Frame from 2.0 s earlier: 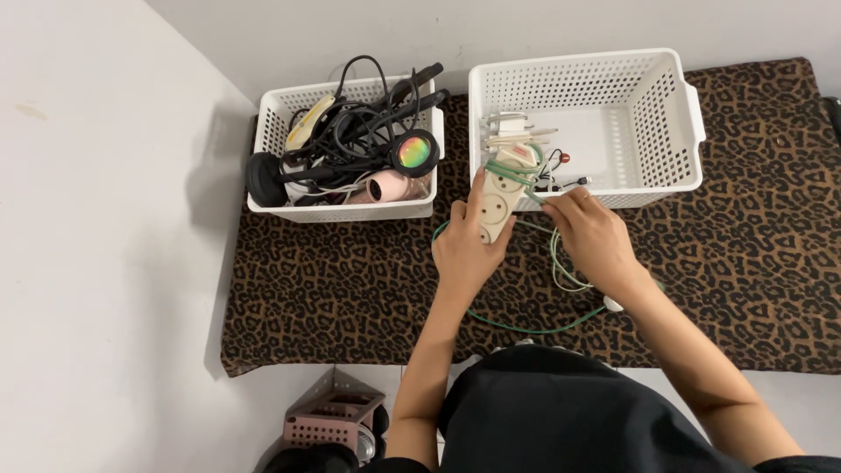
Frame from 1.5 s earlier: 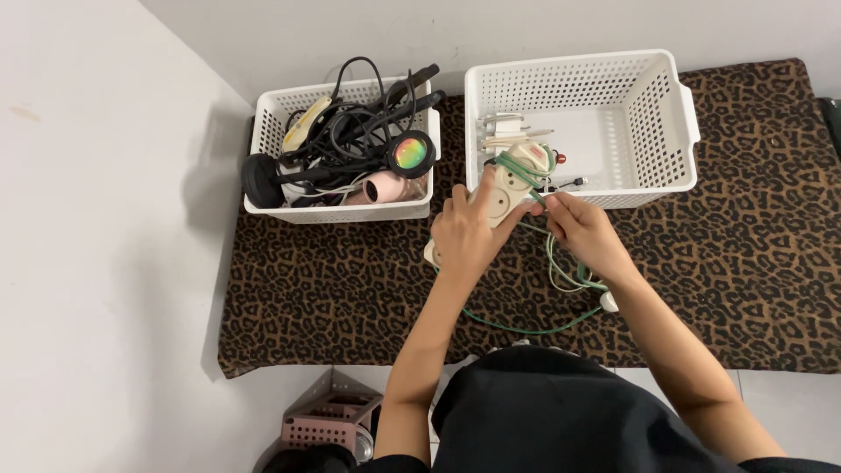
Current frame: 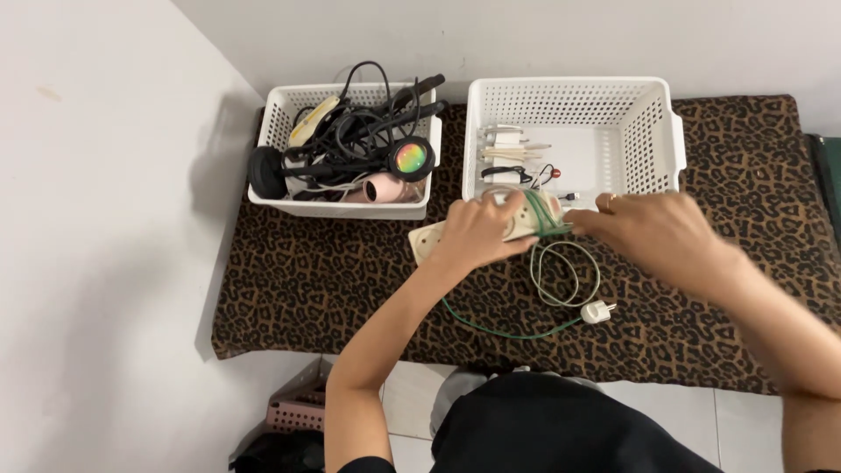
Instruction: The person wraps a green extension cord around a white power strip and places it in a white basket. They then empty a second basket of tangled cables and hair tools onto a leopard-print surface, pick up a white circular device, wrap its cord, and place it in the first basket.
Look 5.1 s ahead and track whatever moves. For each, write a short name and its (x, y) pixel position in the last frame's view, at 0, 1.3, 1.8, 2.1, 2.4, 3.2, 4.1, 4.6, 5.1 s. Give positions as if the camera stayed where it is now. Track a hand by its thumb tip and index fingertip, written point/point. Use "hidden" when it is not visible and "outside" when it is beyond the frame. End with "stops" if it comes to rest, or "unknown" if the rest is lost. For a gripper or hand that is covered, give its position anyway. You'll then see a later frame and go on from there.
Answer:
white power strip with green cord: (489, 227) (470, 263) (486, 264) (489, 221) (477, 209) (488, 209) (483, 208) (514, 243) (500, 232)
left hand: (539, 238)/(518, 197) (501, 305)/(496, 250) (520, 297)/(519, 227) (523, 235)/(495, 183) (512, 207)/(472, 164) (505, 220)/(475, 177) (490, 223)/(498, 172) (513, 274)/(547, 229) (506, 265)/(525, 200)
right hand: (591, 241)/(571, 216) (503, 231)/(523, 246) (512, 227)/(506, 237) (517, 221)/(507, 210) (519, 223)/(504, 207) (523, 217)/(528, 213) (569, 211)/(579, 210) (558, 237)/(562, 234) (531, 196)/(543, 201)

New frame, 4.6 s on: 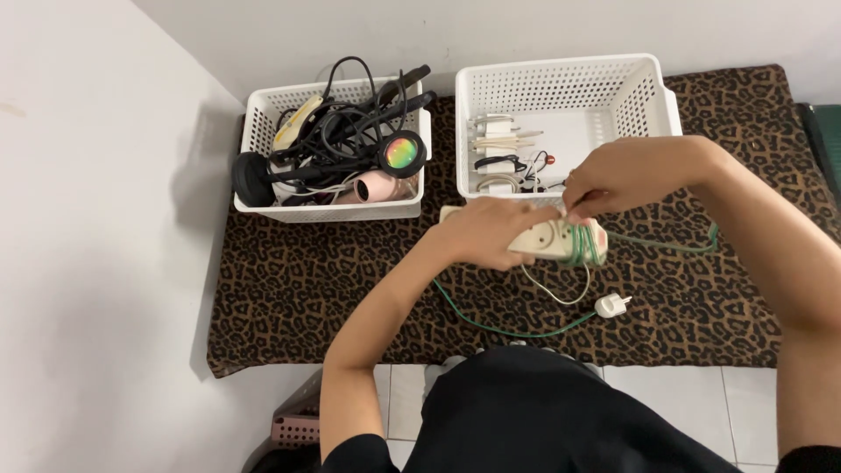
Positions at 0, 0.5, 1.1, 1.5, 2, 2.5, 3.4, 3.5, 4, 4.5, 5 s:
white power strip with green cord: (526, 231) (513, 221) (494, 216) (504, 221) (506, 201) (498, 200) (493, 206) (491, 207) (467, 190) (492, 182) (490, 189)
left hand: (526, 263)/(558, 214) (521, 254)/(537, 187) (504, 248)/(524, 196) (518, 253)/(538, 200) (523, 231)/(515, 171) (517, 219)/(504, 158) (508, 233)/(493, 169) (507, 231)/(488, 171) (482, 196)/(456, 152) (506, 191)/(483, 142) (519, 205)/(518, 151)
right hand: (572, 222)/(575, 219) (542, 182)/(554, 186) (531, 175)/(514, 168) (548, 173)/(550, 174) (521, 159)/(503, 154) (527, 218)/(551, 132) (519, 207)/(510, 176) (524, 210)/(519, 199) (526, 199)/(534, 188) (540, 188)/(531, 213) (532, 208)/(541, 214)

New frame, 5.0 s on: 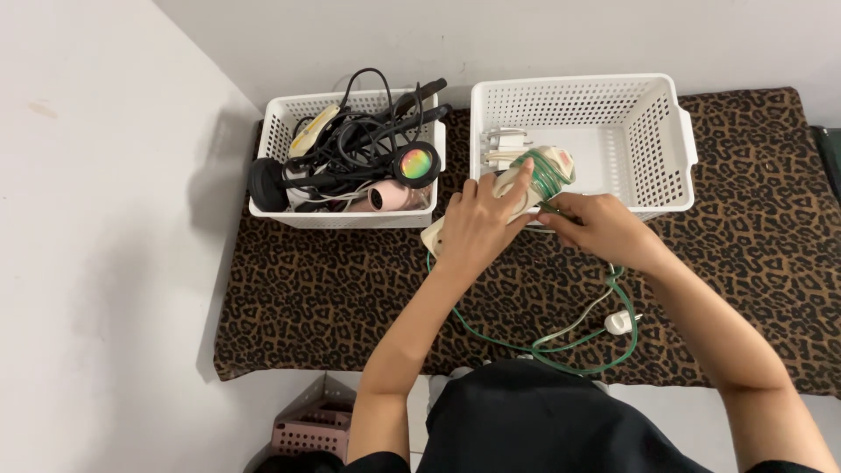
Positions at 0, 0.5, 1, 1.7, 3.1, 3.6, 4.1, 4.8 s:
white power strip with green cord: (502, 200) (505, 213) (516, 244) (536, 255) (530, 196) (540, 170) (477, 152) (490, 165)
left hand: (530, 216)/(532, 162) (541, 232)/(536, 181) (543, 279)/(567, 219) (561, 291)/(557, 218) (546, 227)/(514, 154) (499, 193)/(495, 152) (451, 174)/(421, 151) (469, 184)/(444, 163)
right hand: (543, 220)/(552, 226) (595, 230)/(569, 206) (572, 231)/(577, 222) (563, 236)/(549, 234) (560, 193)/(542, 204) (602, 165)/(553, 181) (535, 203)/(539, 196) (558, 203)/(546, 218)

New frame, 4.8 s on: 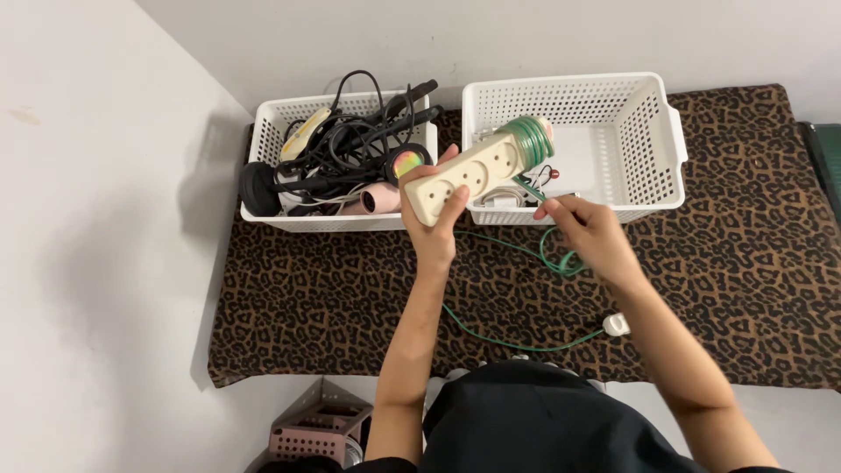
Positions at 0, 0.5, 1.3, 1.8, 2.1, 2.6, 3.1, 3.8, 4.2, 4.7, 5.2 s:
white power strip with green cord: (482, 169) (508, 186) (520, 243) (533, 214) (533, 212) (495, 167) (489, 179) (511, 205) (510, 198) (495, 202) (492, 187)
left hand: (462, 189)/(437, 169) (502, 195)/(496, 165) (476, 218)/(490, 182) (470, 207)/(476, 184) (472, 209)/(470, 190) (446, 195)/(426, 170) (446, 203)/(424, 182) (476, 243)/(488, 198) (531, 222)/(518, 187) (513, 226)/(491, 183) (504, 204)/(473, 169)
right hand: (551, 205)/(539, 220) (552, 207)/(556, 185) (561, 259)/(585, 235) (525, 174)/(542, 207) (517, 169)/(517, 204) (523, 195)/(516, 200) (526, 196)/(503, 207) (533, 202)/(533, 205) (536, 191)/(535, 190) (550, 184)/(548, 189) (531, 198)/(517, 190)

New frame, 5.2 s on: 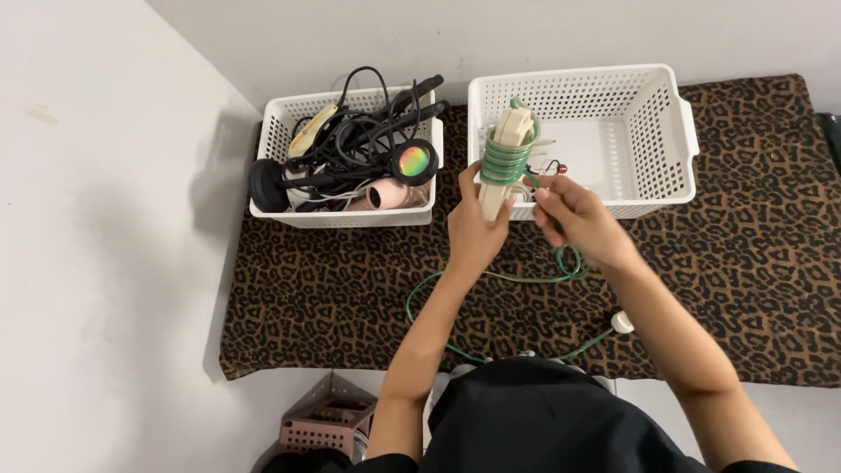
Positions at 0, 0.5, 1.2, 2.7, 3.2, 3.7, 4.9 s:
white power strip with green cord: (499, 181) (492, 188) (536, 183) (560, 249) (537, 242) (541, 208) (535, 170)
left hand: (511, 198)/(481, 163) (534, 226)/(528, 201) (511, 219)/(502, 163) (503, 262)/(526, 220) (504, 265)/(521, 225) (519, 239)/(520, 184) (492, 216)/(490, 176)
right hand: (539, 193)/(525, 184) (491, 215)/(518, 178) (535, 216)/(526, 181) (558, 253)/(537, 240) (535, 211)/(544, 214) (532, 199)/(535, 198) (549, 218)/(544, 223)

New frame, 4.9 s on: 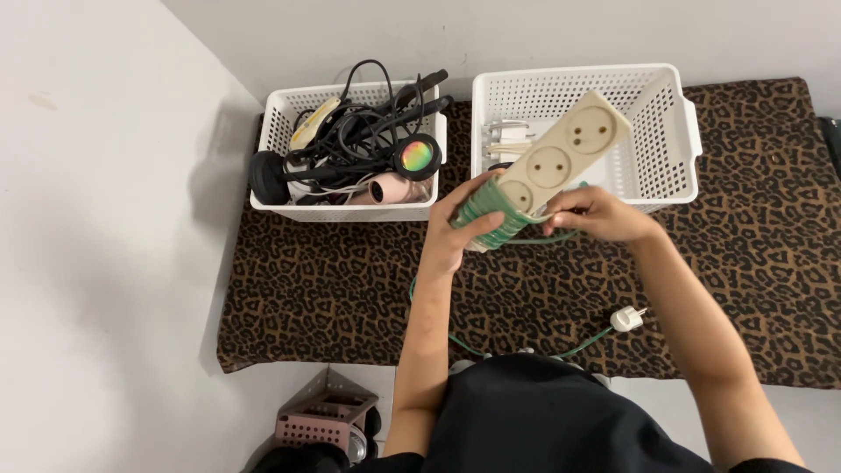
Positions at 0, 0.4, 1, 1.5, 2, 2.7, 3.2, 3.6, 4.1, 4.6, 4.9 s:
white power strip with green cord: (540, 173) (538, 170) (573, 246) (553, 198) (546, 177) (557, 204) (556, 219) (566, 289) (539, 269) (558, 207) (542, 186)
left hand: (497, 218)/(495, 178) (498, 213)/(496, 174) (529, 265)/(556, 219) (532, 231)/(528, 182) (525, 218)/(505, 177) (506, 235)/(516, 191) (505, 249)/(525, 199) (517, 294)/(559, 261) (500, 283)/(532, 250) (538, 244)/(544, 195) (529, 231)/(518, 181)
right hand: (553, 222)/(547, 227) (554, 224)/(551, 236) (567, 214)/(589, 218) (553, 207)/(569, 203) (553, 212)/(549, 197) (557, 240)/(546, 242) (567, 250)/(552, 201) (562, 272)/(553, 274) (555, 239)/(552, 233) (563, 224)/(564, 208) (556, 222)/(547, 196)

